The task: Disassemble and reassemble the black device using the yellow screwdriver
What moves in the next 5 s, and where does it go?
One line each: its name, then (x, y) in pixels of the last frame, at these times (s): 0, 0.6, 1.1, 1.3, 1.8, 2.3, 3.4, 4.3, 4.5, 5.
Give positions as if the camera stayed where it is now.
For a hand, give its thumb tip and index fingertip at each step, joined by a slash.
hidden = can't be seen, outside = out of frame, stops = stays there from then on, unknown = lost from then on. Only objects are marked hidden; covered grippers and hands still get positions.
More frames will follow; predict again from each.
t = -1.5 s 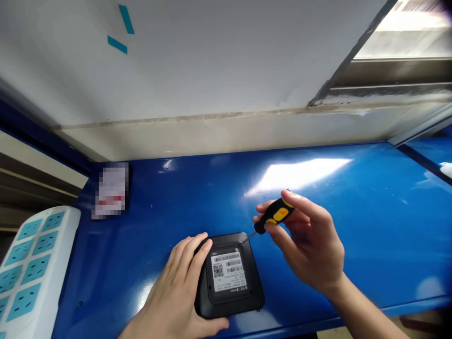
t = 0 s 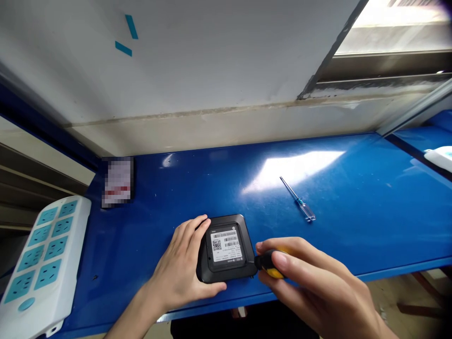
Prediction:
yellow and black screwdriver: (268, 263) (261, 262) (266, 268) (265, 264) (260, 262) (268, 256) (272, 259) (276, 254) (271, 252) (268, 255)
right hand: (274, 271)/(270, 250) (277, 277)/(255, 262) (276, 284)/(265, 276) (276, 278)/(262, 267) (271, 274)/(256, 267) (279, 262)/(266, 246) (277, 268)/(268, 252) (273, 262)/(282, 239) (270, 261)/(278, 238) (276, 261)/(269, 254)

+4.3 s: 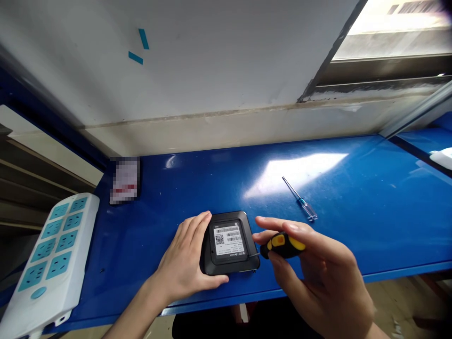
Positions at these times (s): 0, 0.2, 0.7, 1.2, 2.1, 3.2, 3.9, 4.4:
yellow and black screwdriver: (277, 247) (272, 245) (269, 248) (268, 248) (270, 250) (273, 241) (279, 244) (282, 245)
right hand: (274, 253)/(280, 226) (271, 252)/(277, 225) (277, 252)/(268, 240) (269, 257)/(267, 256) (283, 255)/(265, 237) (273, 250)/(273, 218) (283, 250)/(290, 224) (285, 249)/(298, 227)

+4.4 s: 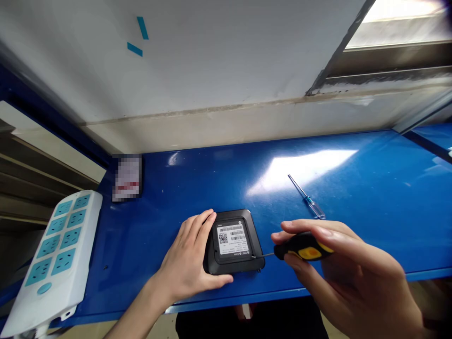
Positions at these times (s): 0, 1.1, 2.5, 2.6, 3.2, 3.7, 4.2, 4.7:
yellow and black screwdriver: (292, 249) (298, 220) (222, 234) (220, 234) (205, 247) (204, 248) (197, 253) (207, 251)
tiny screw: hidden (243, 247) (216, 200) stops
left hand: (226, 274)/(218, 213) (217, 208)/(219, 212) (220, 276)/(215, 225) (221, 276)/(216, 226) (219, 272)/(219, 223) (221, 274)/(217, 220) (220, 270)/(218, 222) (221, 271)/(218, 225)
right hand: (293, 251)/(313, 231) (302, 214)/(324, 193) (224, 237)/(216, 215) (222, 238)/(213, 216) (216, 252)/(187, 247) (214, 249)/(186, 247) (214, 246)/(176, 246) (207, 248)/(193, 246)

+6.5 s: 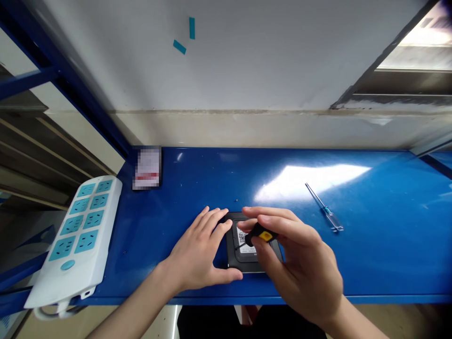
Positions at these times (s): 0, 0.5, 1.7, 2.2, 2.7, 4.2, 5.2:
yellow and black screwdriver: (257, 236) (249, 242) (245, 243) (251, 244) (259, 237) (257, 241) (316, 215)
left hand: (240, 277)/(232, 224) (240, 275)/(236, 224) (238, 270)/(236, 224) (238, 272)/(235, 223) (237, 270)/(234, 223) (236, 268)/(234, 222) (238, 279)/(233, 215)
right hand: (259, 240)/(258, 222) (246, 242)/(245, 239) (250, 243)/(232, 238) (248, 244)/(236, 235) (250, 248)/(235, 246) (261, 243)/(242, 220) (314, 190)/(305, 185)

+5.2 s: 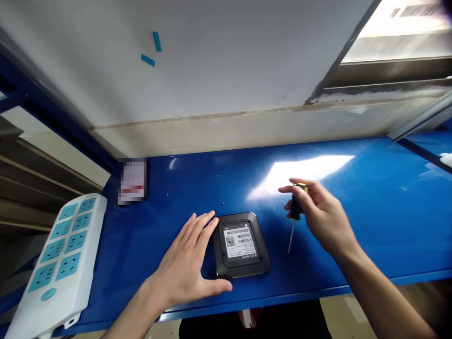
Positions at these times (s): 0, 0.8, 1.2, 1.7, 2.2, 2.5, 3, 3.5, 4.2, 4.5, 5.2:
clear blue-handled screwdriver: hidden (321, 210) (321, 268) (302, 265) (288, 263) (298, 259) (297, 237) (285, 232) (280, 232) (283, 240) (306, 213)
left hand: (228, 285)/(219, 219) (221, 275)/(220, 221) (219, 275)/(217, 222) (219, 275)/(217, 222) (220, 277)/(216, 222) (218, 279)/(214, 221) (221, 276)/(215, 223) (219, 280)/(215, 223) (218, 280)/(214, 223) (217, 277)/(214, 222) (212, 275)/(213, 217)
right hand: (292, 186)/(286, 181) (322, 219)/(322, 218) (334, 271)/(309, 261) (337, 273)/(308, 263) (307, 279)/(300, 272) (303, 260)/(298, 261) (320, 237)/(302, 233) (311, 231)/(293, 228) (298, 231)/(292, 235) (294, 240)/(284, 239) (305, 215)/(304, 205)

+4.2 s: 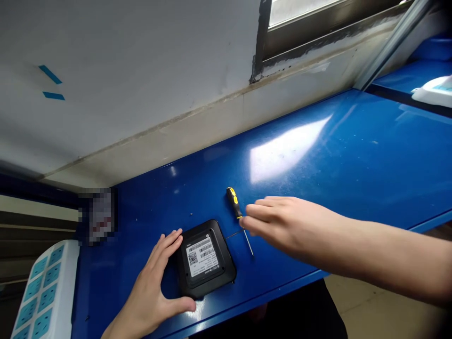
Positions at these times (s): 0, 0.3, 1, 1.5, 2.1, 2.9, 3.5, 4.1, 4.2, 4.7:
clear blue-handled screwdriver: (242, 231) (253, 234) (273, 199) stops
black device cover with barcode label: (203, 258) (203, 258) (203, 258) (203, 256) (204, 255) (192, 269) (202, 217) (194, 206) (197, 207) (203, 183)
black device base with green circuit board: hidden hidden hidden hidden hidden (191, 231) (175, 273) (171, 277) stops
left hand: (195, 295)/(181, 237) (194, 291)/(180, 236) (191, 289)/(176, 233) (197, 288)/(181, 233) (200, 294)/(185, 230) (196, 293)/(182, 231) (166, 303)/(146, 254) (164, 308)/(140, 260) (166, 309)/(141, 259) (168, 314)/(143, 257)
right hand: (254, 228)/(250, 233) (259, 235)/(252, 234) (266, 204)/(267, 192) (209, 220)/(215, 220) (203, 230)/(210, 222) (218, 312)/(197, 219) (204, 216)/(211, 168) (176, 194)/(181, 182) (178, 194)/(183, 183) (189, 175)/(195, 151)

